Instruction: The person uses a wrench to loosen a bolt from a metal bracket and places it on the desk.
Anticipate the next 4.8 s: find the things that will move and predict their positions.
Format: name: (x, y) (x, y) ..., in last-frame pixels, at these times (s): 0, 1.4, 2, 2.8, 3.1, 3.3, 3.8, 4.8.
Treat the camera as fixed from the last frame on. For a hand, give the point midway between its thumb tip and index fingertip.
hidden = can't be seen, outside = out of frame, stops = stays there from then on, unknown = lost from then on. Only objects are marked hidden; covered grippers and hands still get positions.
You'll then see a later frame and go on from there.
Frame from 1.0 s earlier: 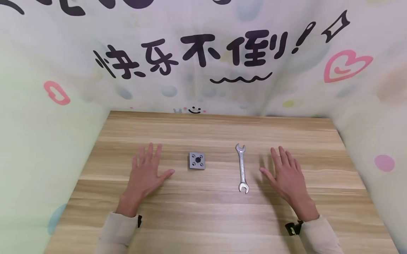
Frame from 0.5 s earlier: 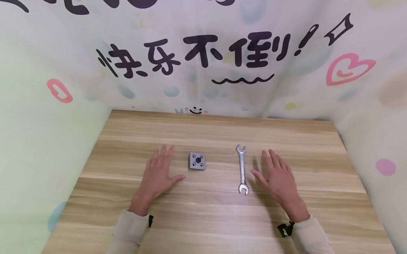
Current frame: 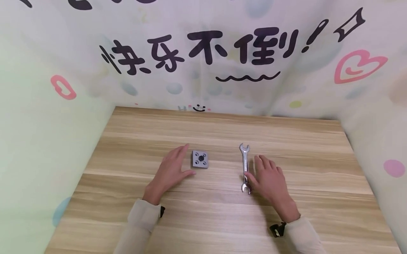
left hand: (191, 158) (201, 159) (200, 159) (201, 159) (202, 160) (201, 160) (201, 160) (205, 156)
right hand: (250, 165) (244, 170) (245, 171) (245, 172) (246, 172) (246, 172) (247, 168) (238, 160)

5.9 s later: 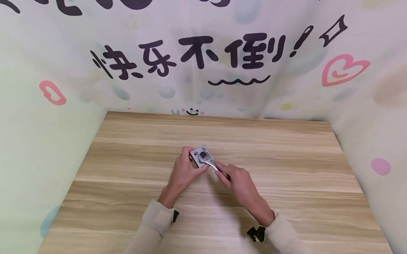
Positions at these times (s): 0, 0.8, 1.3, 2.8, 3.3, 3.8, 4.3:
right hand: (215, 168) (215, 169) (215, 170) (222, 169) (225, 175) stops

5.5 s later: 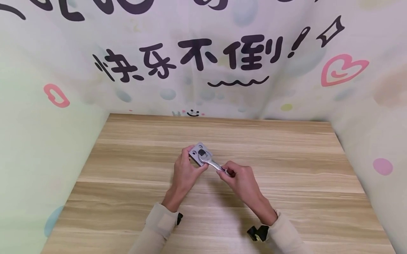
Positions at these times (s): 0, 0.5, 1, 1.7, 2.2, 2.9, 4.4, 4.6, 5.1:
square gray metal bracket: (200, 154) (201, 155) (203, 156) (205, 162) (201, 154) (199, 152) (200, 153) (200, 151) (199, 150)
silver open-end wrench: (222, 169) (221, 169) (224, 170) (229, 171) (225, 167) (220, 168) (228, 163) (225, 164) (220, 165)
black hex bolt: (202, 152) (203, 153) (205, 154) (207, 161) (203, 151) (201, 150) (202, 151) (202, 149) (201, 148)
left hand: (200, 156) (201, 155) (204, 157) (206, 163) (202, 154) (199, 153) (203, 154) (202, 151) (200, 151)
right hand: (219, 173) (217, 171) (220, 172) (224, 175) (222, 169) (217, 171) (223, 165) (221, 165) (214, 164)

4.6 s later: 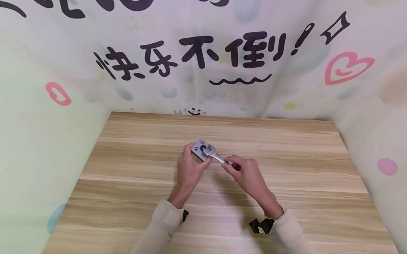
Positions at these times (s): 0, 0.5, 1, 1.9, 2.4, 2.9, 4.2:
silver open-end wrench: (226, 163) (221, 164) (219, 166) (217, 164) (224, 166) (228, 167) (247, 176)
right hand: (222, 164) (215, 163) (213, 164) (211, 163) (218, 167) (223, 169) (246, 172)

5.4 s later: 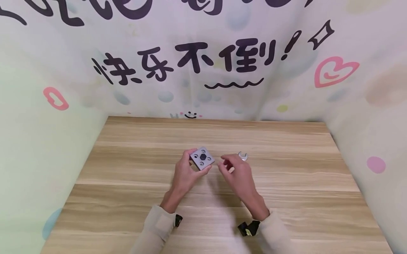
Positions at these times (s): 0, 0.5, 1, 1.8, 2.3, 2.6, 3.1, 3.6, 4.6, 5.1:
right hand: (219, 161) (204, 160) (205, 159) stops

